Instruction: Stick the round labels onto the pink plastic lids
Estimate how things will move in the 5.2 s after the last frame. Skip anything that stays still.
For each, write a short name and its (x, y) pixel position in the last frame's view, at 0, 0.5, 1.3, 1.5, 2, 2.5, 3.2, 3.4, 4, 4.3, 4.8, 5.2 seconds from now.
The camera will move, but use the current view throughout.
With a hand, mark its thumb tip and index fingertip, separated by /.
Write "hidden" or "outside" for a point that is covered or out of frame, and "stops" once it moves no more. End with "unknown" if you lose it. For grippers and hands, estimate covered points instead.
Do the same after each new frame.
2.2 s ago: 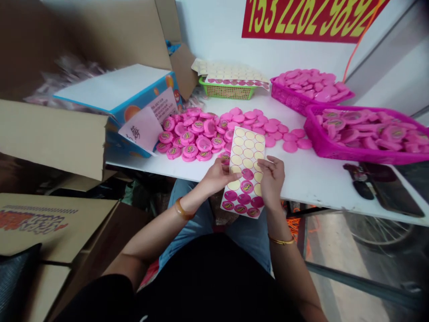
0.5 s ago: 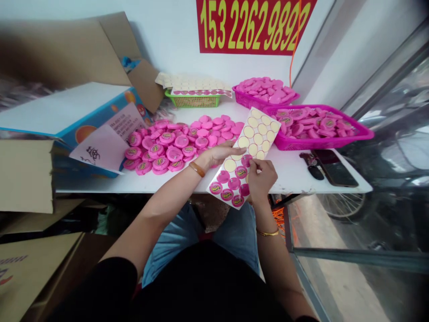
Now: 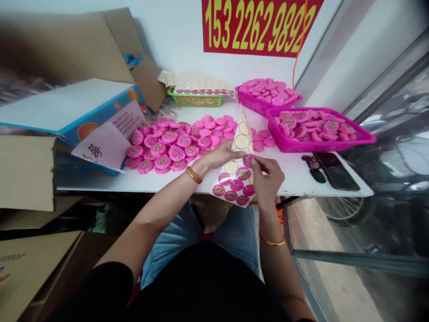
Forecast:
sheet of round labels: (239, 163) (238, 163) (236, 164) (235, 165) (233, 167) (231, 175) (240, 163) stops
round pink label: (249, 161) (248, 162) (247, 163) (247, 164) (244, 167) (244, 169) (248, 161) (249, 154) (242, 147) (235, 146) (217, 147) (224, 145)
pink plastic lid: hidden hidden hidden hidden hidden hidden hidden hidden (222, 142) (218, 146) (209, 157) (203, 154)
round pink label with gold logo: (243, 174) (242, 174) (242, 175) (241, 176) (237, 178) (237, 178) (228, 167) (228, 167) (228, 167) (228, 167) hidden hidden
round pink label: (225, 178) (222, 178) (222, 180) (221, 181) (218, 182) (217, 180) (214, 160) (214, 160) hidden hidden hidden hidden
left hand: (250, 156)/(250, 151) (250, 148)/(246, 155) (249, 147)/(245, 151) (246, 150)/(244, 152) (247, 151)/(240, 155) (243, 155)/(238, 155) (228, 146)/(229, 141) (224, 146)/(227, 141) (214, 140)/(222, 129) (212, 146)/(218, 135) (209, 145)/(217, 149) (200, 144)/(210, 146)
right hand: (256, 160)/(254, 156) (256, 160)/(254, 157) (255, 165)/(251, 160) (254, 165)/(250, 162) (251, 165)/(249, 162) (254, 167)/(253, 168) (254, 158)/(255, 161) (255, 154)/(256, 157) (250, 148)/(253, 149) (243, 150)/(245, 150) (227, 154)/(227, 151) (232, 151)/(235, 149)

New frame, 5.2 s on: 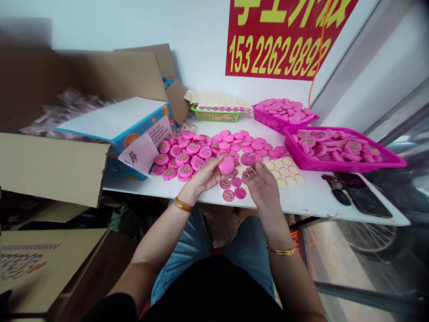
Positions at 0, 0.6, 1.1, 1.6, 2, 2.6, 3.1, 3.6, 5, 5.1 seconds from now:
sheet of round labels: (263, 177) (263, 177) (263, 177) (263, 177) (263, 177) (263, 177) (264, 191) (275, 198) (269, 193) (268, 192)
round pink label: (248, 159) (238, 165) (235, 165) (236, 165) (235, 165) (238, 173) hidden hidden hidden hidden
pink plastic lid: (227, 165) (232, 162) (234, 163) (235, 164) (235, 165) (238, 173) (226, 169) (240, 195) (250, 189) (249, 189)
round pink label with gold logo: hidden hidden hidden hidden hidden hidden (249, 191) hidden (272, 198) (271, 198)
left hand: (224, 157)/(233, 159) (228, 166)/(230, 149) (232, 168)/(233, 151) (233, 170)/(233, 151) (233, 170)/(233, 152) (233, 174)/(235, 168) (238, 175)/(236, 173) (256, 190)/(254, 187) (258, 206)/(257, 201) (257, 206)/(255, 200)
right hand: (257, 165)/(258, 164) (245, 165)/(247, 164) (243, 164)/(245, 166) (243, 165)/(246, 167) (243, 166)/(246, 168) (259, 164)/(259, 167) (266, 212)/(263, 204) (289, 209)/(284, 201) (280, 196)/(279, 192) (279, 196)/(278, 189)

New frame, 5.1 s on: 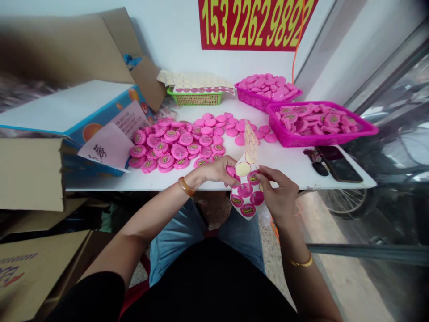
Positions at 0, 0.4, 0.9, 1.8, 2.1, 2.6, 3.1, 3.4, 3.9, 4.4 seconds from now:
sheet of round labels: (247, 173) (244, 171) (241, 168) (239, 169) (239, 167) (237, 166) (233, 163) (226, 144) (221, 151) (221, 151)
round pink label: hidden hidden hidden hidden hidden hidden hidden hidden (185, 148) (200, 152)
pink plastic lid: (231, 172) (229, 170) (227, 169) (226, 170) (225, 168) (224, 168) (213, 165) (203, 159) (185, 148) (200, 152)
round pink label with gold logo: (253, 178) (251, 176) (249, 173) (249, 173) (247, 171) (247, 171) (241, 159) (237, 153) (218, 147) (217, 150)
left hand: (239, 188)/(238, 182) (239, 185)/(237, 180) (237, 183)/(236, 179) (236, 185)/(234, 180) (236, 183)/(234, 178) (236, 180)/(234, 177) (227, 168)/(224, 167) (210, 147)/(211, 139) (182, 134)/(193, 140) (191, 145)/(201, 143)
right hand: (259, 175)/(259, 168) (260, 173)/(256, 171) (256, 172)/(254, 167) (255, 170)/(253, 167) (255, 170)/(252, 167) (255, 172)/(250, 169) (253, 168)/(254, 167) (246, 156)/(246, 157) (227, 149)/(227, 149) (222, 151)/(225, 150)

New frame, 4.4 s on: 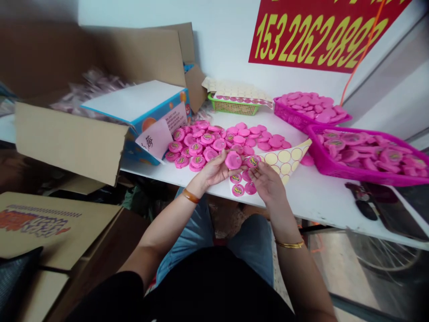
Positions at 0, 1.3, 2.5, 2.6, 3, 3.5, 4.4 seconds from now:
round pink label with gold logo: (253, 162) (243, 160) (239, 160) stops
left hand: (227, 152)/(237, 151) (226, 155)/(228, 143) (236, 162)/(234, 144) (236, 163)/(235, 145) (238, 164)/(235, 145) (237, 163)/(234, 146) (244, 159)/(243, 153)
right hand: (259, 164)/(261, 163) (249, 161)/(252, 163) (244, 161)/(247, 162) (245, 161)/(248, 162) (246, 161)/(247, 162) (244, 162)/(249, 162) (248, 163)/(250, 163)

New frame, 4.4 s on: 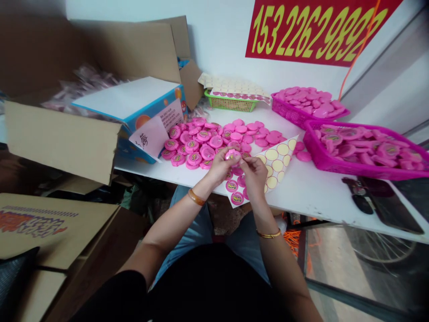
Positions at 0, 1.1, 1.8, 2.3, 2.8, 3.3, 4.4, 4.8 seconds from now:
sheet of round labels: (264, 169) (290, 205) (284, 163) (276, 165) (280, 165) (281, 165) (278, 173) (277, 172)
pink plastic lid: (233, 157) (244, 166) stops
round pink label with gold logo: (233, 157) (244, 165) stops
round pink label: hidden (267, 194) (256, 170) (264, 171) (266, 172) (266, 174) (270, 172) (269, 164)
left hand: (240, 156)/(238, 150) (262, 199)/(259, 193) (254, 177)/(258, 164) (265, 177)/(262, 166) (273, 175)/(266, 164) (272, 164)/(265, 169) (259, 166)/(257, 168) (249, 147)/(249, 143)
right hand: (244, 159)/(246, 159) (280, 176)/(286, 180) (259, 171)/(258, 168) (272, 173)/(269, 168) (276, 175)/(271, 169) (275, 180)/(271, 172) (278, 175)/(277, 174) (276, 167)/(276, 169)

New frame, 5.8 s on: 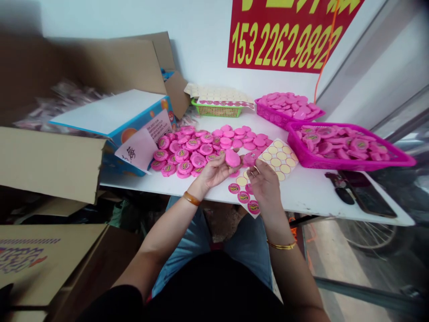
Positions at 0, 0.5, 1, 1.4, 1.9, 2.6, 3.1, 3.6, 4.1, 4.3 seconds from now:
sheet of round labels: (263, 174) (263, 174) (263, 174) (263, 174) (263, 174) (263, 174) (265, 181) (269, 186) (272, 176) (273, 175)
round pink label: (249, 160) (240, 162) (239, 164) (240, 165) (239, 165) (243, 168) hidden hidden hidden hidden
pink plastic lid: (233, 158) (236, 162) (237, 164) (239, 164) (239, 165) (243, 169) (223, 178) (231, 218) (242, 188) (243, 186)
left hand: (227, 155)/(235, 151) (233, 164)/(238, 149) (234, 167)/(239, 151) (236, 167)/(241, 151) (236, 168)/(240, 151) (239, 172)/(244, 158) (236, 168)/(232, 171) (247, 209)/(240, 216) (261, 197)/(260, 192) (261, 193)/(260, 189)
right hand: (257, 161)/(258, 163) (248, 163)/(249, 164) (247, 164)/(248, 166) (248, 165)/(249, 167) (248, 165)/(249, 166) (241, 168)/(256, 164) (252, 210)/(257, 190) (259, 203)/(257, 195) (265, 189)/(262, 185) (266, 186)/(263, 183)

